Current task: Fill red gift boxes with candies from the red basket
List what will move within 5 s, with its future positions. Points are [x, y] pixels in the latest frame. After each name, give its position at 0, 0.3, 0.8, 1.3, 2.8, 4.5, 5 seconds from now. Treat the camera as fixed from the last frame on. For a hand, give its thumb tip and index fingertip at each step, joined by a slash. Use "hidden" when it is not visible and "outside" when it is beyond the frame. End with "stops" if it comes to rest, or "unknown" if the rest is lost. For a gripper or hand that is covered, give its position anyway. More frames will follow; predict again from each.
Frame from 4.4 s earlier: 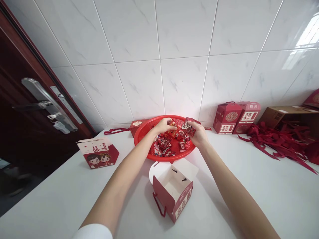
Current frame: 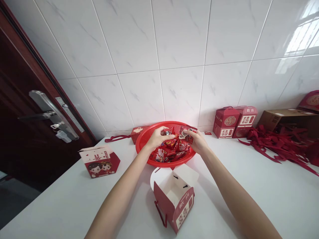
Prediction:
red gift box with cord handles: [174, 199] [174, 199] [174, 199] [174, 206] [175, 209] [177, 213] [176, 206]
bunch of red candy packets: [186, 135] [181, 135] [183, 143] [170, 214] [170, 214] hidden hidden
small wrapped candy: [166, 133] [171, 135] [170, 191] hidden hidden hidden hidden
left hand: [177, 136]/[172, 131] [173, 130]/[175, 130] [171, 169]/[170, 171] [156, 209]/[161, 181] [156, 231]/[157, 200] [181, 217]/[177, 197] [175, 207]/[182, 186]
right hand: [182, 130]/[183, 129] [179, 133]/[176, 132] [179, 145]/[179, 142] [166, 176]/[170, 168] [194, 196]/[193, 185] unknown

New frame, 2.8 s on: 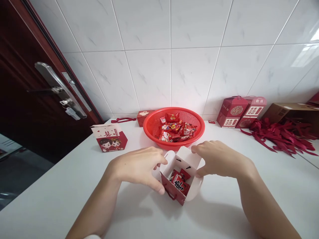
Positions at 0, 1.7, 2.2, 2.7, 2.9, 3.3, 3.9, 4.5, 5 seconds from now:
red gift box with cord handles: [179, 179] [180, 183] [180, 177] [185, 172] [184, 173] [194, 164] [230, 141] [233, 130] [234, 126]
left hand: [164, 191]/[164, 171] [185, 184]/[181, 170] [180, 176]/[186, 162] [184, 170]/[189, 156] [186, 154]/[186, 136] [196, 153]/[197, 128] [181, 135]/[180, 133] [179, 138]/[180, 139] [179, 139]/[180, 140]

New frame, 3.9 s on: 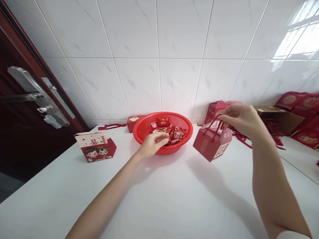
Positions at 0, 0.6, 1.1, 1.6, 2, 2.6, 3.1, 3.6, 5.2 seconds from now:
red gift box with cord handles: [213, 142] [217, 132] [219, 128] stops
red and cream gift box with cartoon couple: [96, 147] [96, 147] [96, 147] [96, 147] [96, 147] [104, 149] [110, 150] [165, 160] [168, 162]
left hand: [170, 139]/[170, 137] [169, 143]/[170, 143] stops

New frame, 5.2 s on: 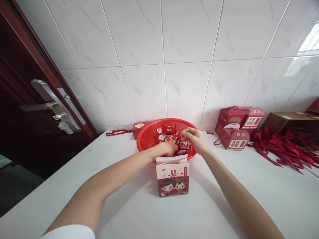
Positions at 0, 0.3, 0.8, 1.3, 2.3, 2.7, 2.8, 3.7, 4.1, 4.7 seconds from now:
red candy packets with white label: hidden hidden hidden [174, 133] [182, 135] [183, 135] [183, 135] [182, 137] [180, 139] [178, 133]
right hand: [182, 132]/[183, 135] [182, 132]/[184, 135] [182, 133]/[184, 135] [179, 136]/[182, 132] [180, 137]/[183, 136] [181, 136]/[184, 136] [181, 136]/[185, 136] [181, 136]/[184, 138] [178, 138]/[180, 138] [178, 135]/[181, 136]

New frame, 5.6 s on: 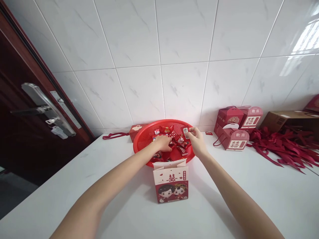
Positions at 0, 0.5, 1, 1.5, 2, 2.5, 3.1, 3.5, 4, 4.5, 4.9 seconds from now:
left hand: [170, 150]/[170, 146] [163, 135]/[166, 128] [161, 164]/[162, 161] [155, 160]/[159, 157] [153, 160]/[155, 160] [160, 154]/[161, 153] [159, 167]/[163, 152] [158, 151]/[162, 138] [165, 141]/[163, 134] [166, 149]/[165, 137] [172, 162]/[174, 155]
right hand: [185, 132]/[188, 131] [183, 133]/[186, 132] [182, 135]/[184, 132] [182, 135]/[184, 133] [182, 136]/[183, 134] [182, 136]/[183, 134] [181, 136]/[183, 134] [181, 136]/[183, 134] [181, 135]/[182, 134] [182, 135]/[183, 135] [182, 135]/[185, 136]

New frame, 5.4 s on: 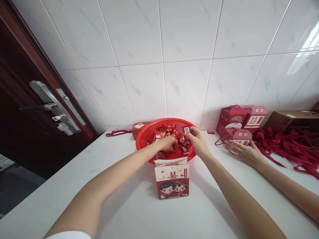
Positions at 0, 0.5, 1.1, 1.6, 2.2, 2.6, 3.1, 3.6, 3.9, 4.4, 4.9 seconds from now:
red candy packets with white label: [187, 131] [188, 131] [188, 130] [187, 131] [186, 130] [186, 131] [186, 131] [186, 130] [193, 127] stops
left hand: [171, 150]/[176, 151] [178, 132]/[180, 133] [177, 138]/[180, 141] [173, 153]/[177, 152] [182, 134]/[181, 132] [174, 136]/[178, 135] [176, 141]/[178, 140] [185, 133]/[178, 138] [186, 141]/[186, 139] [174, 144]/[176, 143] [181, 146]/[180, 145]
right hand: [184, 132]/[186, 133] [184, 131]/[187, 133] [184, 129]/[186, 132] [184, 131]/[187, 133] [183, 129]/[184, 131] [183, 129]/[185, 133] [184, 129]/[186, 134] [184, 129]/[185, 132] [190, 124]/[190, 128] stops

